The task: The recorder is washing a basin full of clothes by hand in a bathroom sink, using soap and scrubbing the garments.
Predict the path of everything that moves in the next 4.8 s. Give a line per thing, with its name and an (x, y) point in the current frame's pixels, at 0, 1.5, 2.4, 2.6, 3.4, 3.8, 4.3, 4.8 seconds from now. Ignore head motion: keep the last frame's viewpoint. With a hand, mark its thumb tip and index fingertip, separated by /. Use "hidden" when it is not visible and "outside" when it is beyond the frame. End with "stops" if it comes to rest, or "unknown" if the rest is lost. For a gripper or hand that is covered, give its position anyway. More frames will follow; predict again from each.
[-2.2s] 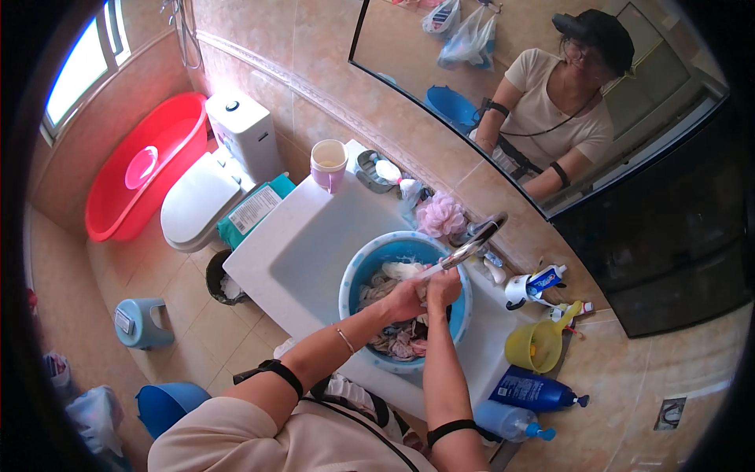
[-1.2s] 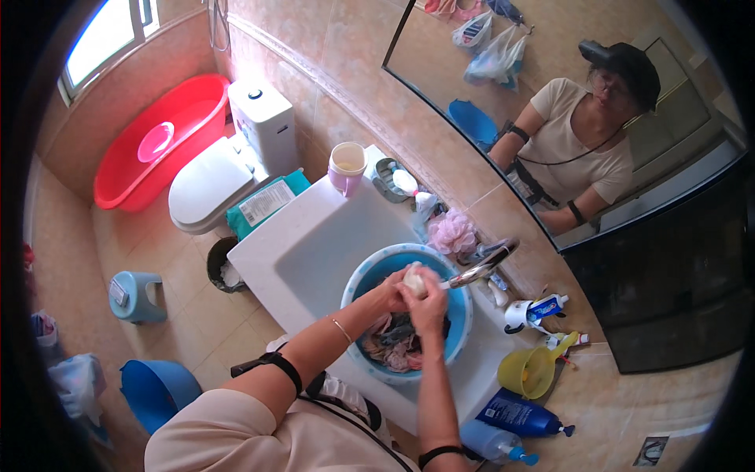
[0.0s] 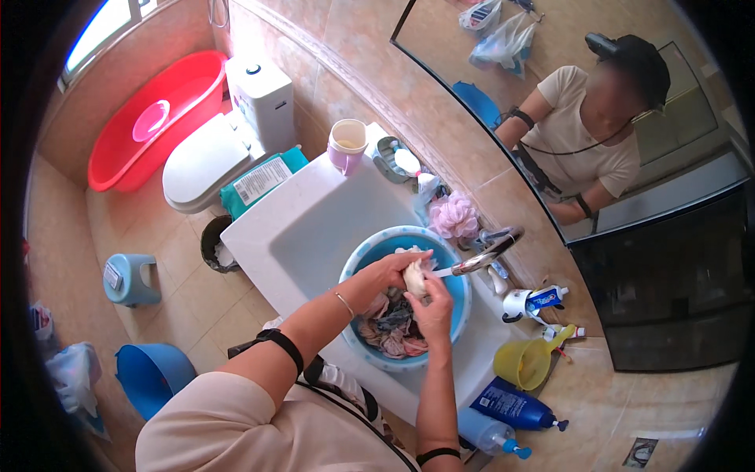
small cream garment: (415, 278) (414, 283) (362, 251) (321, 240) (279, 220) stops
blue underwear with black waistband: (395, 319) hidden hidden hidden hidden hidden (377, 309) (425, 295)
left hand: (427, 247)/(430, 260) (421, 265)/(424, 280) (373, 266)/(354, 248) (327, 234)/(313, 231) (364, 262)/(368, 249) (384, 288)/(388, 279) (371, 276)/(375, 282) (414, 288)/(417, 278)
right hand: (410, 293)/(419, 279) (419, 248)/(408, 244) (367, 250)/(373, 239) (338, 254)/(340, 242) (393, 286)/(408, 275) (399, 280)/(411, 271) (382, 277)/(378, 270) (442, 285)/(450, 277)

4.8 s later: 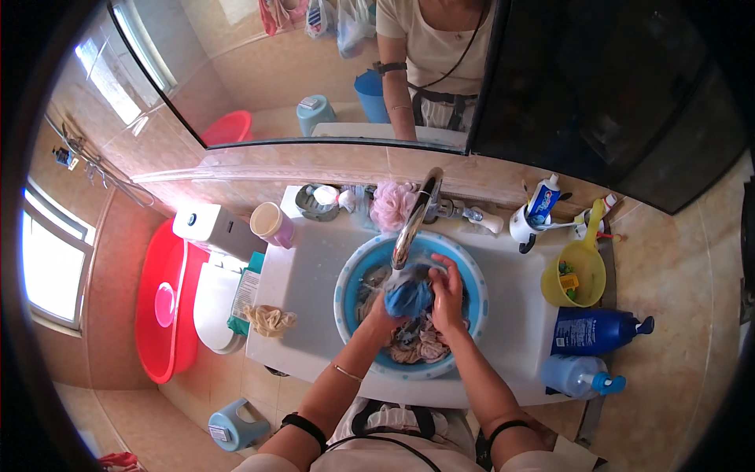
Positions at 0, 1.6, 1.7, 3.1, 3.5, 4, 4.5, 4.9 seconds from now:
blue underwear with black waistband: (408, 297) (417, 325) (416, 324) (300, 339) (279, 344) stops
beige garment: (374, 299) (374, 299) (374, 299) (374, 299) (374, 299) (374, 299) (374, 299) (394, 292)
left hand: (411, 291)/(412, 280) (409, 311)/(421, 313) (410, 314)/(421, 313) (301, 349)/(283, 331) (285, 350)/(247, 322) (373, 348)/(367, 324) (418, 345)/(406, 301) (424, 347)/(409, 306)
right hand: (426, 273)/(430, 260) (430, 324)/(422, 295) (430, 323)/(417, 293) (325, 336)/(316, 316) (335, 333)/(328, 325) (413, 297)/(411, 286) (460, 242)/(477, 219) (419, 284)/(414, 269)

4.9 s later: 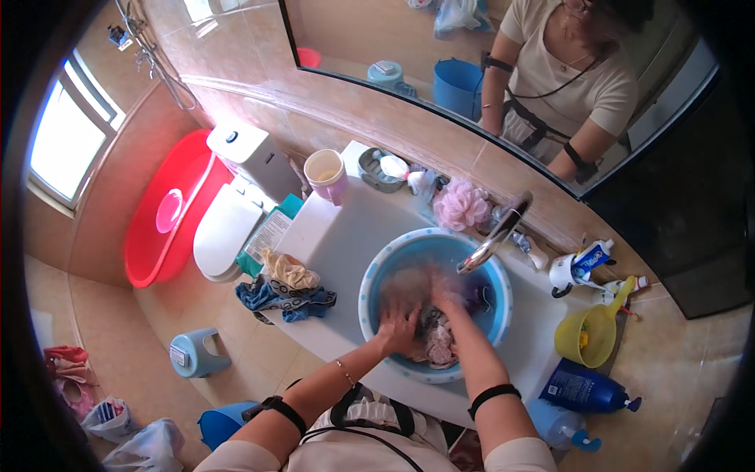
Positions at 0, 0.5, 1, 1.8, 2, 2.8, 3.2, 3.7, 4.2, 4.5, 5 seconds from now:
beige garment: (409, 287) (415, 278) (442, 331) (481, 315) (475, 333) (431, 288) (281, 280) (270, 285) stops
left hand: (420, 348)/(417, 304) (415, 301)/(416, 305) (443, 282)/(463, 296) (470, 302)/(496, 302) (478, 321)/(489, 336) (428, 313)/(409, 295) (276, 306)/(268, 270) (216, 311)/(208, 309) (278, 427)/(287, 417) (292, 450)/(297, 438) (301, 458)/(307, 456)
right hand: (429, 284)/(428, 268) (433, 277)/(436, 265) (439, 342)/(451, 330) (523, 316)/(490, 279) (510, 300)/(487, 305) (424, 264)/(423, 263) (311, 308)/(310, 284) (481, 415)/(482, 408) (440, 465)/(439, 461) (445, 465)/(444, 461) (446, 468)/(447, 465)

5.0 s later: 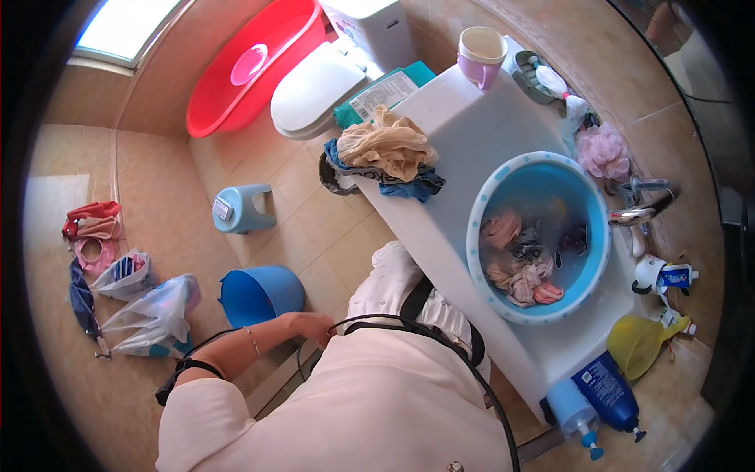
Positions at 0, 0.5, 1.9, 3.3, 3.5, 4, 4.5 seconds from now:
pale pink garment: (527, 281) (527, 281) (545, 231) (538, 237) (543, 230) (557, 246) (538, 240)
left hand: (328, 344)/(334, 343) (321, 358)/(334, 348) (500, 268)/(515, 232) (516, 258)/(538, 220) (524, 251)/(534, 222) (538, 228)/(537, 232) (517, 248)/(525, 214)
right hand: (461, 411)/(464, 409) (464, 412)/(466, 409) (533, 236)/(548, 229) (526, 245)/(542, 229) (545, 239)/(553, 231) (573, 269)/(582, 256) (534, 256)/(545, 238)

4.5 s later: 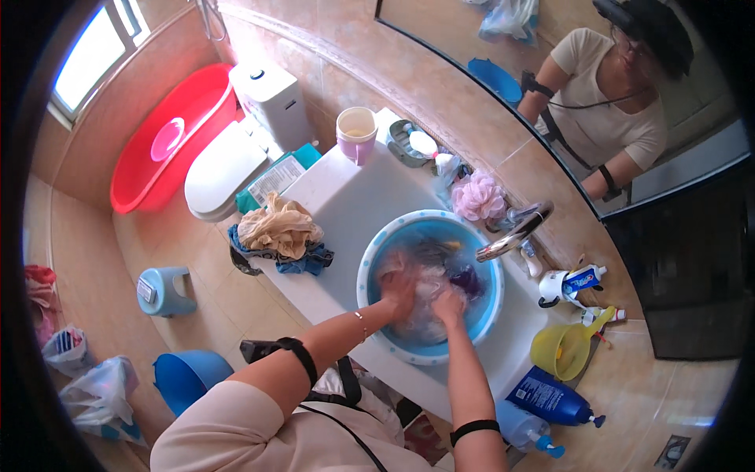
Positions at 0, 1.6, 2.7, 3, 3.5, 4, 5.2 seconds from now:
pale pink garment: (431, 287) (452, 300) (298, 194) (289, 195) stops
light peach garment: hidden hidden (401, 308) (416, 293) (416, 288) (427, 308) (418, 306)
left hand: (413, 299)/(414, 267) (452, 326)/(447, 322) (302, 210)/(276, 154) (392, 276)/(397, 245) (395, 318)/(397, 294) (340, 305)/(351, 294) (438, 265)/(445, 281)
right hand: (432, 302)/(439, 284) (458, 278)/(453, 285) (416, 316)/(424, 298) (420, 300)/(429, 287) (416, 287)/(423, 278) (448, 318)/(455, 309) (430, 322)/(436, 314)

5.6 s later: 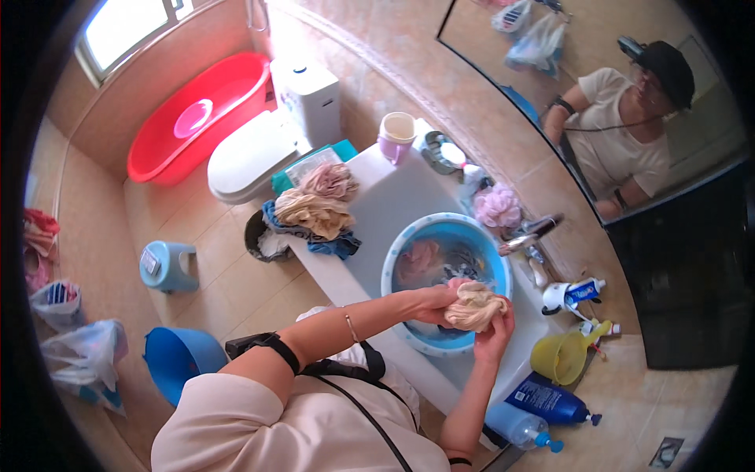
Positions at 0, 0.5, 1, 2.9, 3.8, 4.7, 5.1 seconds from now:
light peach garment: (473, 306) (468, 318) (446, 296) (350, 168) stops
dark purple and grey garments: (462, 267) (462, 267) (462, 267) (460, 286) (461, 303) (444, 300) (431, 272)
left hand: (478, 289)/(486, 299) (465, 310)/(470, 326) (452, 309)/(438, 302) (442, 276)/(446, 292) (464, 282)/(480, 298) (455, 306)/(444, 303) (432, 286)/(428, 260)
right hand: (493, 309)/(498, 298) (488, 299)/(477, 297) (454, 278)/(454, 280) (449, 295)/(462, 287) (504, 302)/(487, 276) (450, 269)/(453, 264) (439, 247)/(445, 243)

